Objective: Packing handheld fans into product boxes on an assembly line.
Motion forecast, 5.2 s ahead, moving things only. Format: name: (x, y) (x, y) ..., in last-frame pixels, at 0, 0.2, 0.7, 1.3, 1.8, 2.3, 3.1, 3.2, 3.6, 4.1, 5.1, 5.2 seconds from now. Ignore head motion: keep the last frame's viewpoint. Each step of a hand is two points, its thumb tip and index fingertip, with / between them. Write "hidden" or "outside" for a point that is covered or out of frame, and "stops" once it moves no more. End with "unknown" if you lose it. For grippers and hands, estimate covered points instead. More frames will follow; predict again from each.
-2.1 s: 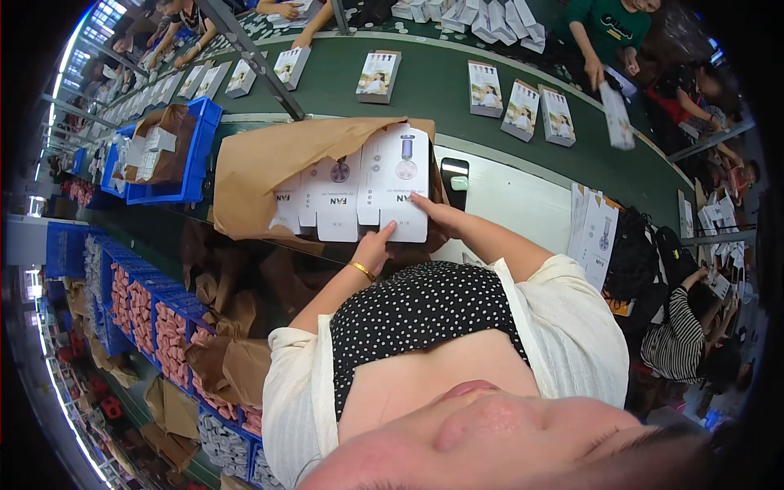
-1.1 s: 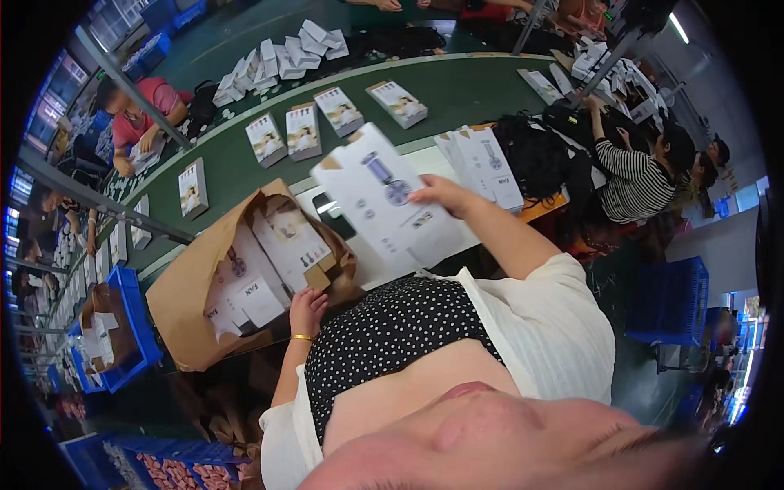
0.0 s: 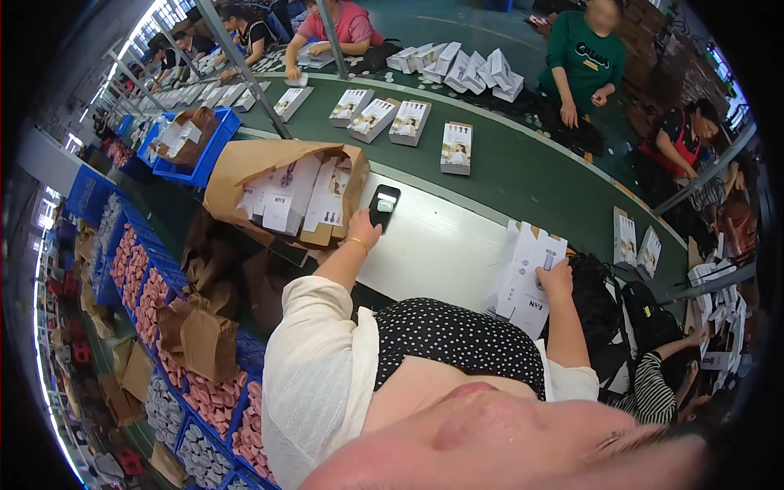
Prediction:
white fan box: hidden (528, 271) (528, 268) (531, 270) (478, 237) (435, 248) (513, 247) (520, 252) (524, 254) (511, 255) (393, 236) (396, 237)
left hand: (379, 226)/(369, 210) (364, 214)/(352, 202) (343, 220)/(349, 205) (333, 225)/(339, 209) (405, 222)/(407, 216) (429, 216)/(429, 211) (483, 214)/(488, 207) (484, 215)/(490, 205) (490, 251)/(498, 222) (476, 259)/(480, 238) (387, 255)/(386, 263) (392, 259)/(391, 266)
right hand: (540, 271)/(566, 261) (536, 270)/(563, 262) (536, 264)/(559, 262) (541, 262)/(566, 257) (502, 222)/(503, 214) (454, 253)/(458, 236) (505, 247)/(514, 225) (513, 245)/(522, 224) (520, 233)/(521, 217) (502, 260)/(494, 238) (524, 271)/(549, 255) (526, 275)/(552, 258)

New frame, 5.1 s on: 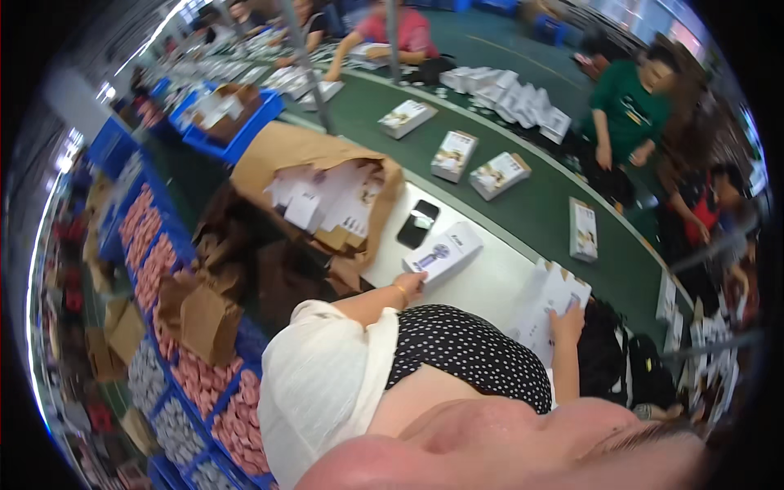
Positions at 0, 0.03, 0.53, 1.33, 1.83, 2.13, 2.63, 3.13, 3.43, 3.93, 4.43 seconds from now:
white fan box: (442, 254) (444, 256) (445, 255) (463, 232) stops
white fan box: (557, 312) (557, 313) (558, 313) (561, 317) (560, 320) (565, 305) (489, 276) (490, 273) (502, 274) (501, 266) (508, 264)
left hand: (425, 271)/(423, 278) (429, 275)/(426, 282) (415, 267)/(409, 264) (429, 230)/(415, 206) (425, 231)/(413, 206) (423, 227)/(412, 199) (488, 234)/(487, 238) (485, 251)/(484, 245) (496, 251)/(497, 234) (498, 243)/(496, 233) (508, 238)/(505, 233)
right hand: (554, 310)/(579, 298) (556, 314)/(582, 302) (559, 315)/(589, 305) (574, 311)/(596, 303) (584, 310)/(593, 304) (591, 301)/(597, 293) (507, 280)/(509, 269) (503, 284)/(507, 270) (523, 280)/(528, 258) (524, 269)/(529, 245) (524, 268)/(529, 246)

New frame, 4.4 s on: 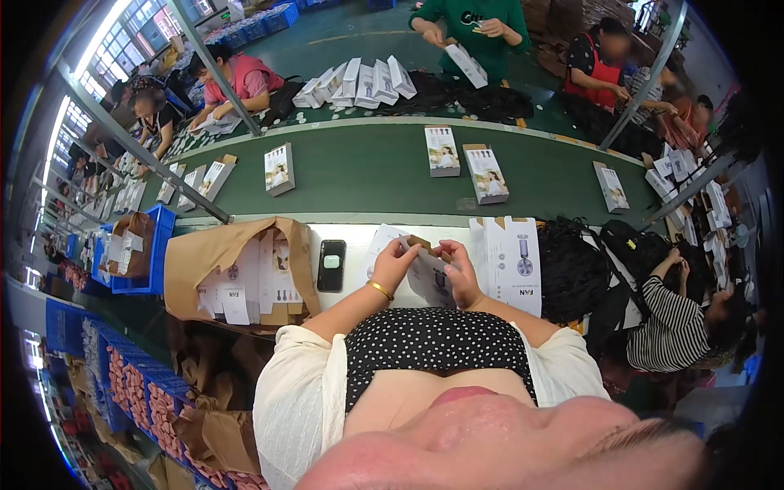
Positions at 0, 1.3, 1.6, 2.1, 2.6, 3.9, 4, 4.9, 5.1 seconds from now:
white fan box: (430, 272) (422, 302) (404, 287) (405, 289) (373, 271) (402, 269) stops
white fan box: hidden hidden hidden (504, 273) (509, 275) (431, 289) (430, 289) (458, 297) (462, 299)
left hand: (416, 246)/(412, 240) (427, 303)/(420, 285) (400, 282)/(384, 274) (408, 309)/(409, 312) (384, 293)/(386, 295) (407, 268)/(406, 258) (405, 271)/(402, 254) (446, 303)/(443, 283) (452, 303)/(447, 283)
right hand: (446, 270)/(440, 244) (438, 283)/(431, 264) (465, 250)/(459, 238) (513, 261)/(531, 239) (511, 268)/(534, 254) (448, 286)/(443, 267) (448, 284)/(442, 263) (471, 290)/(456, 268) (470, 292)/(461, 274)

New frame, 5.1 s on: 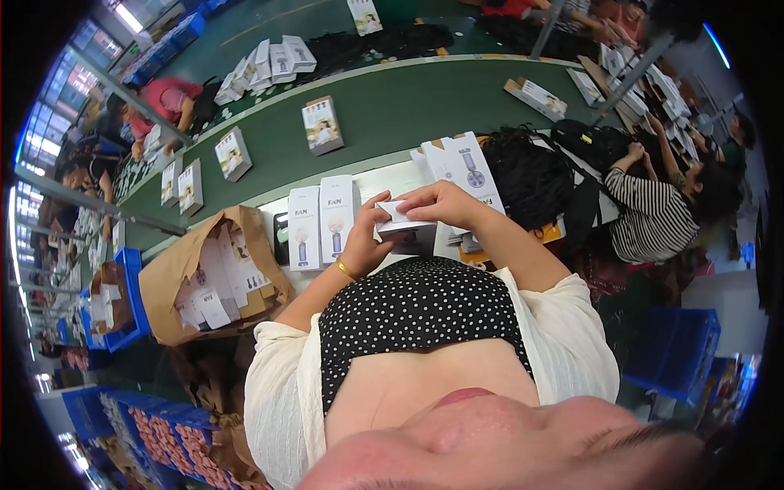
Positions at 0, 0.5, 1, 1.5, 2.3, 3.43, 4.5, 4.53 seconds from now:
white fan box: (405, 228) (383, 196) (399, 214) (383, 216) stops
white fan box: hidden hidden (486, 186) (450, 200) (488, 329) (504, 223) (452, 236) (444, 236)
left hand: (401, 236)/(388, 217) (346, 209)/(338, 212) (408, 257)/(398, 259) (390, 278)/(386, 274) (452, 328)/(419, 322) (503, 231)/(490, 205) (445, 243)/(427, 230) (432, 240)/(411, 230)
right hand: (415, 219)/(400, 203) (452, 158)/(454, 139) (468, 175)/(478, 138) (467, 157)/(467, 127) (516, 303)/(475, 289) (508, 193)/(494, 171) (462, 211)/(443, 202) (459, 204)/(438, 193)

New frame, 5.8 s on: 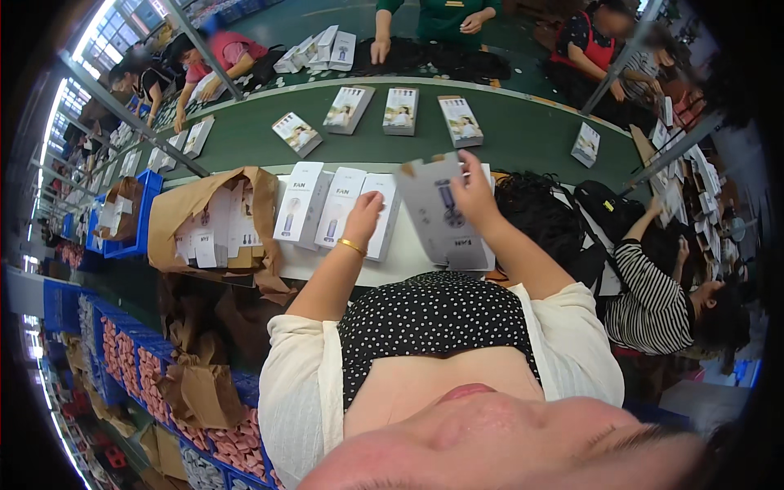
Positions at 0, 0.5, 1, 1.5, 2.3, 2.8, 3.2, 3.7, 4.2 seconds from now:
white fan box: (439, 208) (433, 219) (426, 246) (415, 261) (340, 215) (330, 203) stops
white fan box: hidden hidden hidden hidden (473, 224) (477, 223) (430, 222) (437, 225) (433, 229)
left hand: (377, 195)/(378, 195) (401, 198)/(391, 175) (421, 250)/(410, 228) (413, 266)/(394, 249) (316, 251)/(323, 250) (319, 253)/(323, 257) (381, 198)/(389, 203) (406, 213)/(398, 185) (419, 239)/(413, 215)
right hand: (456, 184)/(460, 158) (452, 213)/(447, 183) (446, 211)/(427, 195) (421, 248)/(406, 237) (464, 197)/(485, 168) (479, 205)/(500, 173) (445, 208)/(444, 186) (453, 208)/(450, 187) (444, 202)/(427, 187)

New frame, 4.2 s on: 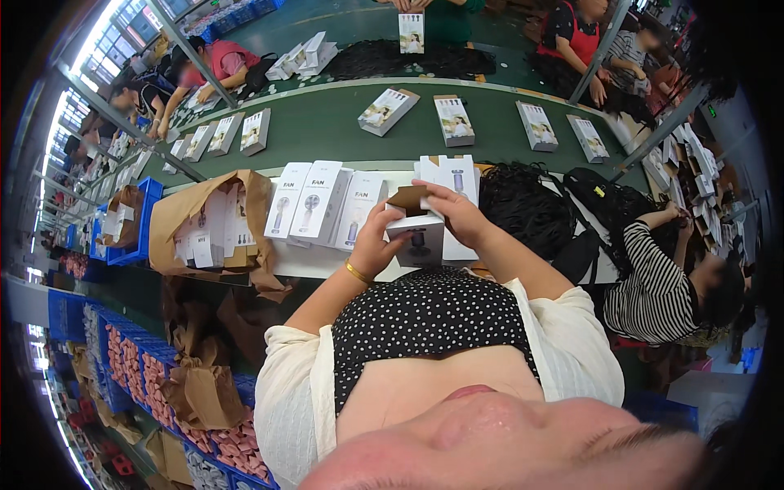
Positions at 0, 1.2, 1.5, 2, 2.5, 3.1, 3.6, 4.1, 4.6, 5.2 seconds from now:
white fan box: (416, 228) (363, 221) (362, 216) (367, 203) stops
white fan box: hidden (465, 210) (466, 211) (434, 205) (410, 232) (403, 251) (399, 264) (392, 264) (389, 250) (280, 212)
left hand: (408, 238)/(401, 215) (345, 252)/(352, 256) (361, 256)/(360, 256) (377, 224)/(378, 225) (388, 209)/(378, 198) (377, 227)/(370, 214) (359, 256)/(344, 226) (392, 274)/(374, 253) (390, 263)/(369, 244) (263, 243)/(269, 242)
right hand: (430, 200)/(413, 186) (452, 191)/(466, 161) (457, 198)/(479, 167) (451, 175)/(451, 154) (437, 233)/(430, 216) (427, 251)/(412, 212) (416, 238)/(408, 208) (403, 245)/(381, 228) (391, 239)/(373, 220) (391, 197)/(396, 187)

